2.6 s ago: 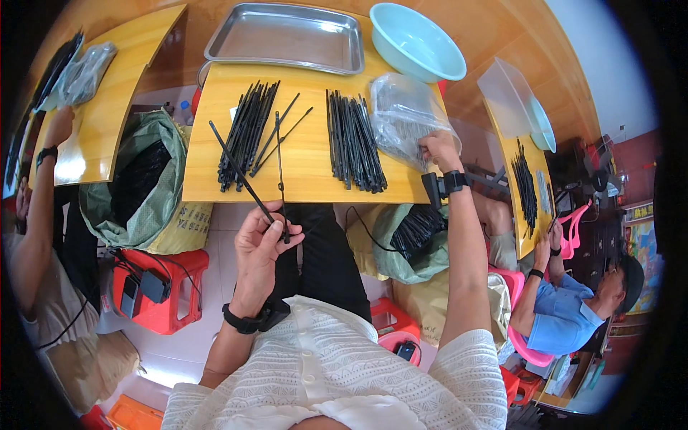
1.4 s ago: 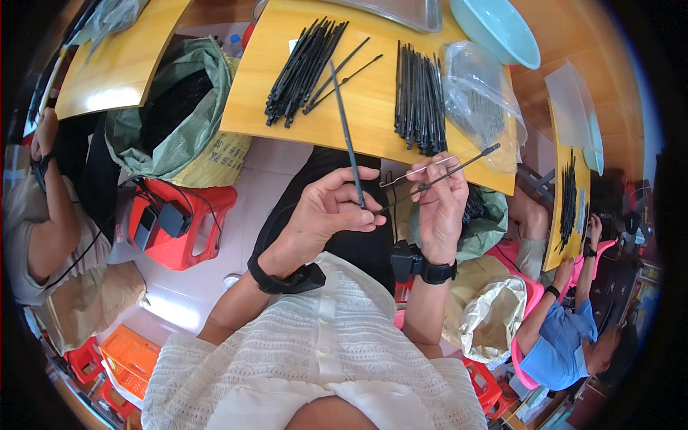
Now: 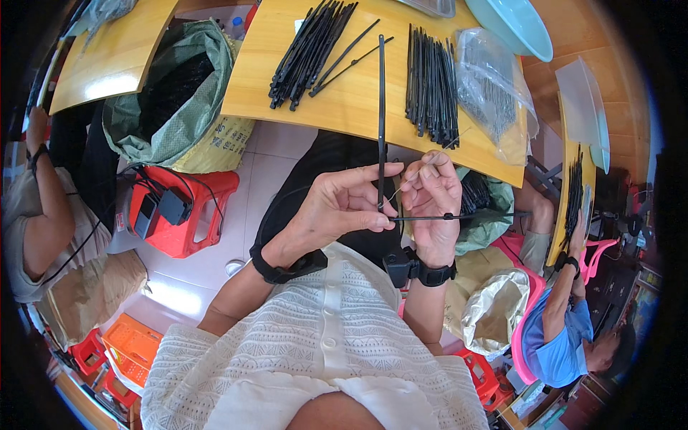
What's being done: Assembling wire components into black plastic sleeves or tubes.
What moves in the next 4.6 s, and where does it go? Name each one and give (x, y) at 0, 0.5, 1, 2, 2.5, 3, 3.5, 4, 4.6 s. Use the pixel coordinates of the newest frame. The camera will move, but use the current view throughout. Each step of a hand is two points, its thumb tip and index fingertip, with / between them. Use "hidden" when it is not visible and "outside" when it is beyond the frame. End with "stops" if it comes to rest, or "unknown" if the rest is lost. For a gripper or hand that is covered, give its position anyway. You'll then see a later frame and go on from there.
black hinged plastic rib: (382, 202) (381, 208) (380, 210) (378, 210) (374, 210) (371, 184) (362, 169) (365, 164) (369, 166)
thin metal wire: (400, 190) (398, 199) (398, 199) (395, 198) (391, 200) (406, 166) (409, 140) stops
left hand: (386, 222)/(395, 166) (384, 231)/(399, 172) (384, 233)/(399, 172) (383, 230)/(398, 178) (382, 231)/(398, 191) (378, 190)/(377, 190) (370, 181)/(367, 183) (368, 184)/(358, 187) (367, 191)/(359, 192)
right hand: (428, 170)/(427, 160) (428, 172)/(425, 164) (428, 174)/(424, 165) (424, 174)/(422, 163) (428, 175)/(427, 165) (434, 158)/(435, 143) (437, 158)/(423, 156) (414, 139)/(420, 120) (403, 144)/(426, 118)

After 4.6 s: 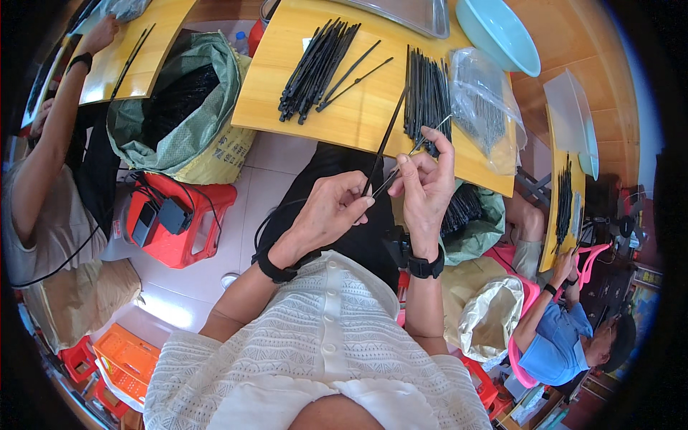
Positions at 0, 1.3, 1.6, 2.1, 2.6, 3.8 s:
black hinged plastic rib: (371, 177) (374, 164) (354, 144) (443, 102) hidden hidden
thin metal wire: (409, 157) (398, 142) (363, 111) hidden hidden hidden
left hand: (368, 201)/(361, 202) (371, 184)/(374, 184) (360, 155)/(362, 156) (352, 122)/(347, 104) (297, 96)/(298, 68) (421, 91)/(413, 105)
right hand: (402, 157)/(423, 132) (386, 153)/(406, 118) (368, 174)/(389, 132) (442, 131)/(447, 116) (378, 113)/(376, 97) (408, 125)/(443, 112)

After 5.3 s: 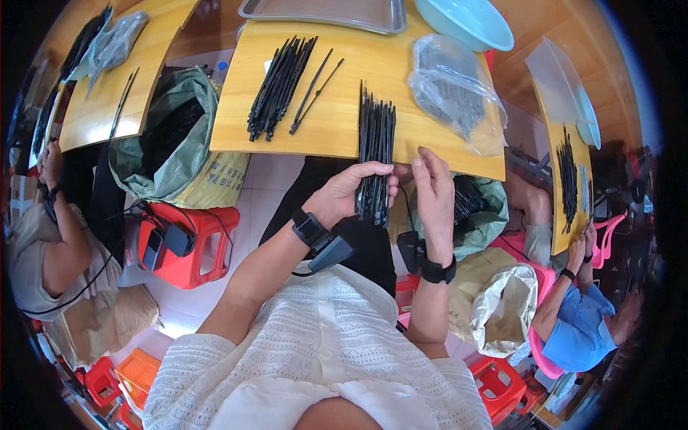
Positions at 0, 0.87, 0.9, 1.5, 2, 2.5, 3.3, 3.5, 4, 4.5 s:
bundle of black plastic ribs: (375, 159) (430, 58) (428, 58) (408, 73) (397, 65) (402, 65) (424, 191) (431, 221) (495, 227) (439, 213)
left hand: (388, 166)/(396, 171) (430, 105)/(433, 44) (429, 104)/(431, 43) (418, 115)/(413, 50) (413, 95)/(405, 60) (402, 106)/(399, 65) (401, 231)/(409, 207) (412, 255)/(415, 226) (423, 211)/(406, 184) (415, 209)/(410, 197)
right hand: (417, 162)/(423, 151) (404, 54)/(411, 38) (402, 55)/(410, 42) (392, 63)/(403, 46) (372, 58)/(379, 48) (380, 54)/(390, 50) (393, 185)/(401, 168) (419, 208)/(419, 196) (487, 219)/(494, 216) (428, 232)/(430, 223)

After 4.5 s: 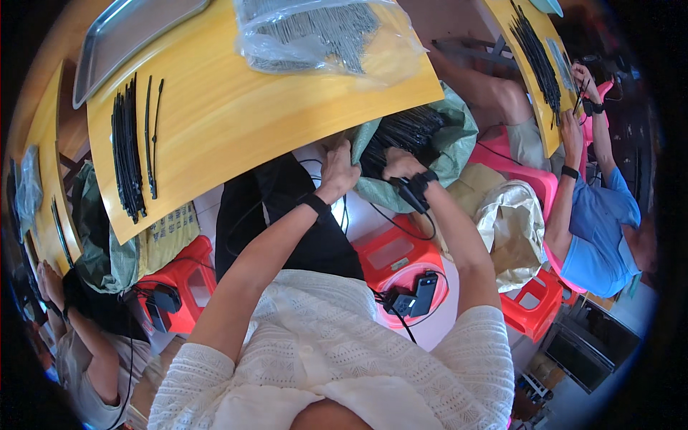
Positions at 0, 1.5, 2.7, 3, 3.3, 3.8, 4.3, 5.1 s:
green woven sack: (414, 145) (412, 152) (413, 152) (411, 153) (410, 152) (411, 149) (389, 170) (389, 170)
left hand: (357, 164)/(347, 153) (359, 164)/(351, 148) (370, 177)/(365, 190) (369, 175)/(359, 188) (371, 171)/(351, 176) (321, 209)/(321, 203) (194, 244)/(203, 234) (191, 179)/(187, 174)
right hand: (389, 177)/(389, 164) (392, 183)/(392, 169) (398, 201)/(400, 204) (405, 202)/(404, 202) (430, 149)/(425, 153) (445, 125)/(432, 125) (299, 104)/(296, 90) (226, 127)/(219, 119)

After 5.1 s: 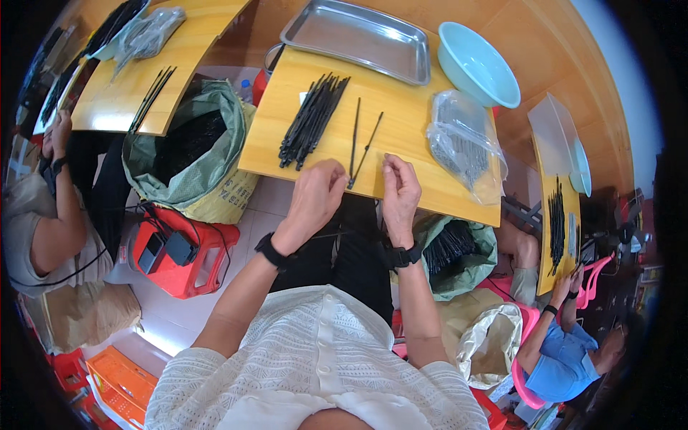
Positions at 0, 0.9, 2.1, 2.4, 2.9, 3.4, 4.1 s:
black hinged plastic rib: (358, 159) (360, 148) (362, 146) (365, 147) (366, 145) stops
thin metal wire: hidden hidden hidden hidden hidden (492, 187) (469, 182)
left hand: (346, 178)/(339, 173) (352, 149)/(346, 151) (361, 157)/(360, 141) (363, 161)/(362, 144) unknown
right hand: (390, 167)/(388, 159) (468, 167)/(470, 166) (475, 207)/(471, 202) (476, 217)/(473, 219) (490, 198)/(490, 201) (495, 204)/(495, 205) (472, 192)/(474, 185)

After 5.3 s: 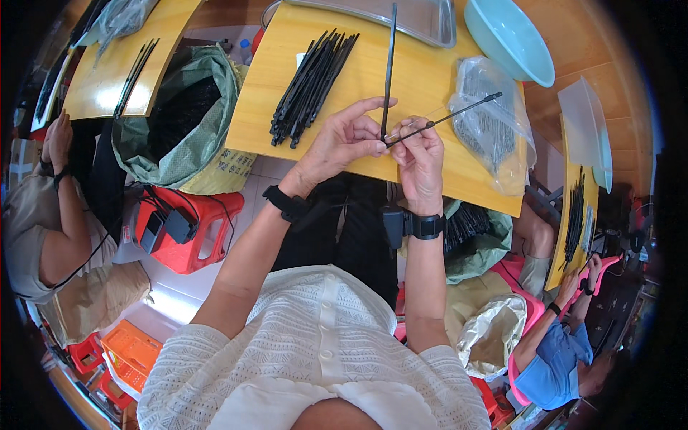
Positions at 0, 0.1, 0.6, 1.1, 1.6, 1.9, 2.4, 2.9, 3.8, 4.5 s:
black hinged plastic rib: (385, 127) (385, 127) (386, 127) (382, 126) (398, 130) (382, 114) (381, 125) (382, 129) (390, 130) (393, 130)
thin metal wire: (400, 127) (400, 127) (397, 127) (394, 126) (401, 121) (405, 118) (412, 112) (418, 113) stops
left hand: (386, 149)/(391, 102) (386, 150)/(391, 103) (386, 151)/(391, 106) (387, 137)/(388, 125) (398, 141)/(393, 142) (386, 134)/(385, 134) (386, 141)/(381, 140) (386, 142)/(383, 142) (392, 143)/(387, 140) (395, 136)/(401, 134)
right hand: (406, 130)/(406, 124) (405, 130)/(406, 123) (401, 127)/(398, 121) (402, 122)/(400, 117) (426, 120)/(422, 109) (414, 111)/(405, 105) (418, 111)/(410, 101) (423, 106)/(440, 88) (423, 106)/(440, 86) (413, 109)/(427, 85)

